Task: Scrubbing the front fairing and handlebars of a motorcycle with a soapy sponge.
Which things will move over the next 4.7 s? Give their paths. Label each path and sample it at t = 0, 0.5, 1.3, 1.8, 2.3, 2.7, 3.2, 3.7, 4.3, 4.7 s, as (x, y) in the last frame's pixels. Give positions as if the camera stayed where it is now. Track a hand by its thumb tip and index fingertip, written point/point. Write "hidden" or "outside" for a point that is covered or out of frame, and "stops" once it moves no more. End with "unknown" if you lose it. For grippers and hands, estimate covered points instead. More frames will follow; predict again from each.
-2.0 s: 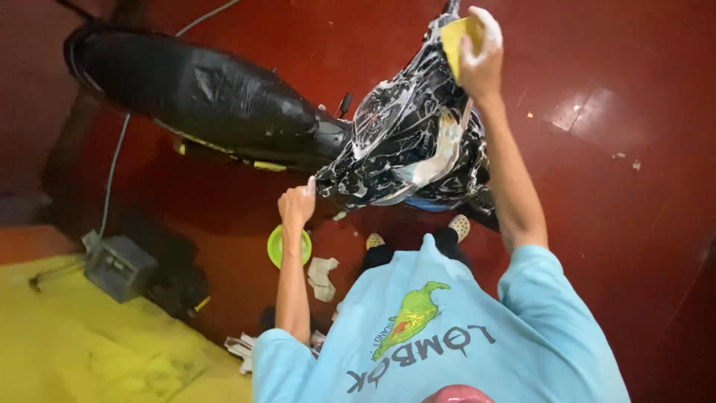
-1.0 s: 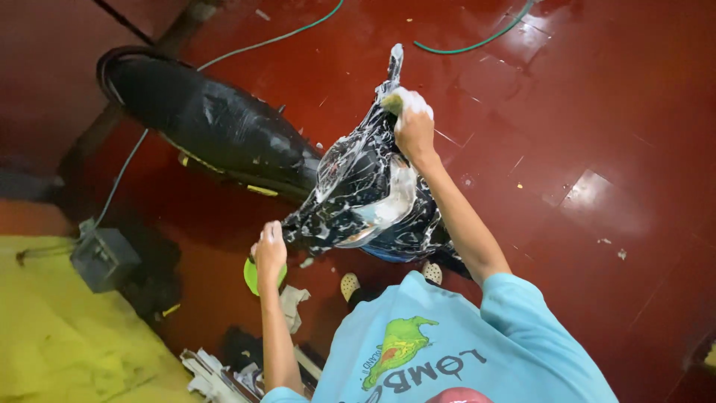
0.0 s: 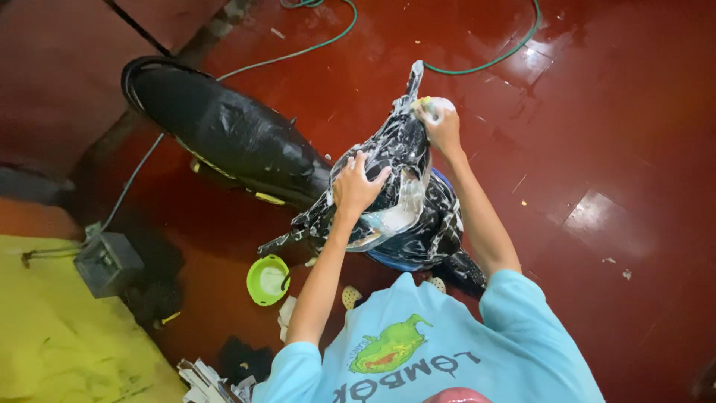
yellow soapy sponge: (428, 107) (386, 145) (382, 130) (392, 137) (388, 151) (412, 114) (417, 122) (407, 113) (379, 147) (380, 135)
left hand: (389, 173)/(368, 159) (386, 180)/(367, 164) (384, 191)/(372, 165) (383, 191)/(368, 154) (389, 204)/(362, 155) (387, 206)/(371, 161) (391, 201)/(371, 165) (382, 191)/(359, 173) (377, 187)/(357, 171) (373, 186)/(356, 166)
right hand: (415, 111)/(422, 105) (369, 154)/(378, 151) (379, 139)/(383, 131) (385, 155)/(386, 143) (377, 169)/(375, 157) (400, 127)/(398, 119) (404, 141)/(402, 134) (397, 125)/(394, 123) (371, 149)/(376, 154) (380, 140)/(382, 142)

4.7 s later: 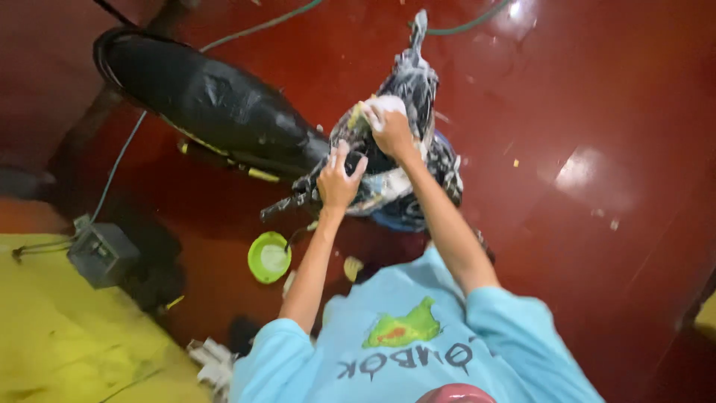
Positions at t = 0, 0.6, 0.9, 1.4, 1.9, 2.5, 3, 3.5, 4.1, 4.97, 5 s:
yellow soapy sponge: (369, 111) (386, 88) (383, 93) (375, 132) (400, 83) (358, 140) (394, 99) (370, 129) (384, 109) (394, 82) (394, 82)
left hand: (367, 163)/(347, 144) (379, 175)/(350, 142) (370, 161)/(352, 144) (351, 143)/(339, 134) (339, 138)/(326, 141) (334, 157)/(330, 156) (333, 156)/(329, 161) (331, 158)/(328, 165) (334, 151)/(330, 157) (329, 156)/(323, 161) (329, 156)/(322, 161)
right hand: (370, 115)/(371, 118) (371, 90)/(386, 85) (377, 104)/(384, 95) (367, 145)/(369, 130) (386, 89)/(397, 77) (350, 151)/(354, 145) (379, 107)/(386, 106) (364, 147)/(370, 138) (368, 121)/(374, 122) (382, 91)/(383, 90) (381, 92)/(382, 91)

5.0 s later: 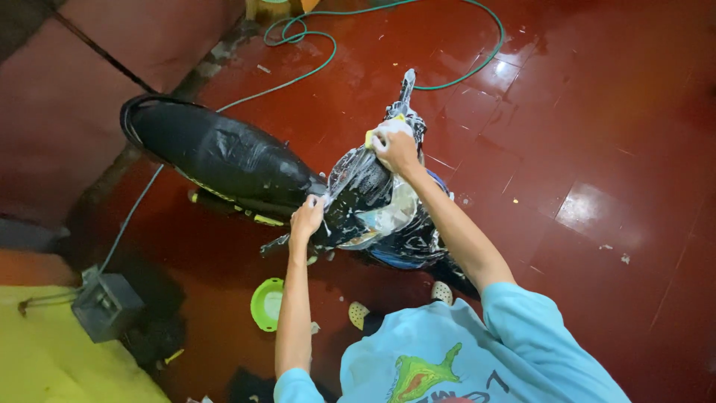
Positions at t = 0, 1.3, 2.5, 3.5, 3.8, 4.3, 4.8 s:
yellow soapy sponge: (384, 131) (390, 116) (343, 158) (347, 159) (340, 170) (352, 179) (346, 172)
left hand: (325, 199)/(320, 203) (329, 198)/(322, 204) (325, 197)/(321, 201) (354, 195)/(336, 187) (351, 204)/(331, 190) (348, 214)/(328, 188) (351, 214)/(329, 193)
right hand: (372, 141)/(373, 139) (367, 127)/(374, 130) (346, 169)/(344, 165) (332, 173)/(336, 169) (338, 187)/(341, 174) (348, 197)/(356, 183) (342, 188)/(346, 173)

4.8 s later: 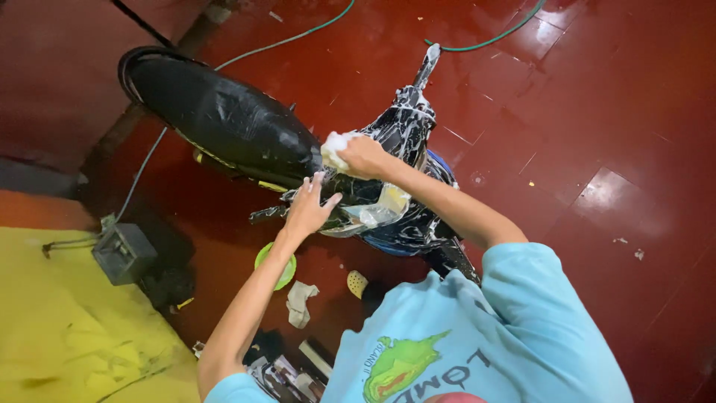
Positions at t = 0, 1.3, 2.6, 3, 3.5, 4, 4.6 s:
yellow soapy sponge: (337, 151) (355, 142) (364, 137) (371, 139) (371, 121) (363, 108) (358, 136)
left hand: (340, 196)/(320, 172) (331, 165)/(328, 163) (332, 172)/(319, 183) (327, 172)/(321, 175) (326, 172)/(318, 174) (332, 181)/(321, 191) (323, 176)/(321, 175)
right hand: (332, 168)/(337, 151) (349, 154)/(356, 145) (353, 147)/(359, 136) (355, 147)/(365, 137) (358, 129)/(363, 117) (356, 111)/(359, 104) (338, 142)/(351, 138)

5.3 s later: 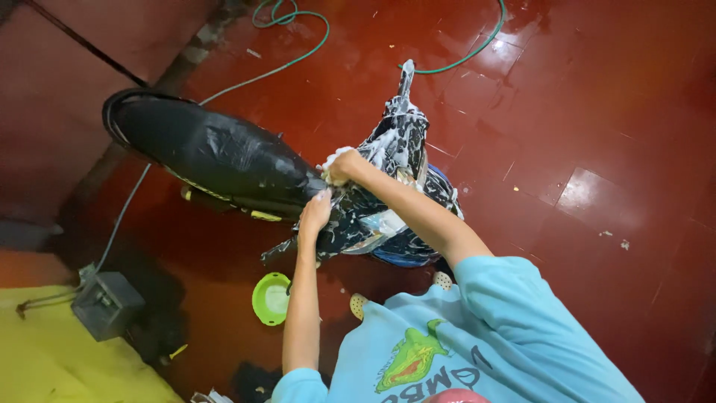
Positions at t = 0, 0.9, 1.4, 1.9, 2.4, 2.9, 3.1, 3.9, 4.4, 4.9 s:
yellow soapy sponge: (335, 165) (377, 149) (383, 132) (368, 169) (364, 173) (360, 163) (361, 160) (364, 175) (365, 150) (358, 150)
left hand: (330, 189)/(326, 196) (329, 214)/(328, 213) (374, 196)/(353, 176) (352, 198)/(352, 182) (326, 186)/(320, 188) (325, 206)/(314, 216) (339, 215)/(322, 230) (325, 217)/(320, 224) (362, 207)/(336, 198) (367, 234)/(346, 182)
right hand: (333, 183)/(339, 175) (369, 169)/(372, 153) (361, 144)/(371, 142) (350, 177)/(357, 173) (346, 183)/(352, 173) (348, 176)/(355, 169) (349, 172)/(353, 166) (348, 184)/(356, 179) (347, 155)/(356, 154) (348, 159)/(350, 153)

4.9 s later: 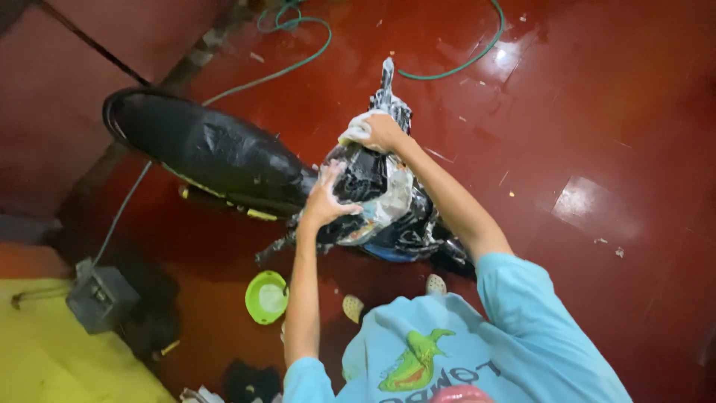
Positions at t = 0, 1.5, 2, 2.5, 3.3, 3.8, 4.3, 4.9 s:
yellow soapy sponge: (357, 131) (360, 147) (351, 148) (359, 127) (373, 138) (374, 136) (374, 139) (371, 143)
left hand: (363, 213)/(344, 162) (356, 199)/(338, 175) (359, 198)/(337, 173) (360, 192)/(336, 175) (359, 202)/(339, 177) (362, 196)/(340, 179) (368, 195)/(339, 179) (371, 203)/(337, 180)
right hand: (347, 139)/(349, 134) (340, 156)/(352, 153) (336, 155)/(346, 148) (350, 132)/(357, 130) (358, 143)/(366, 141) (357, 139)/(363, 135) (359, 144)/(366, 141) (359, 148)/(368, 148)

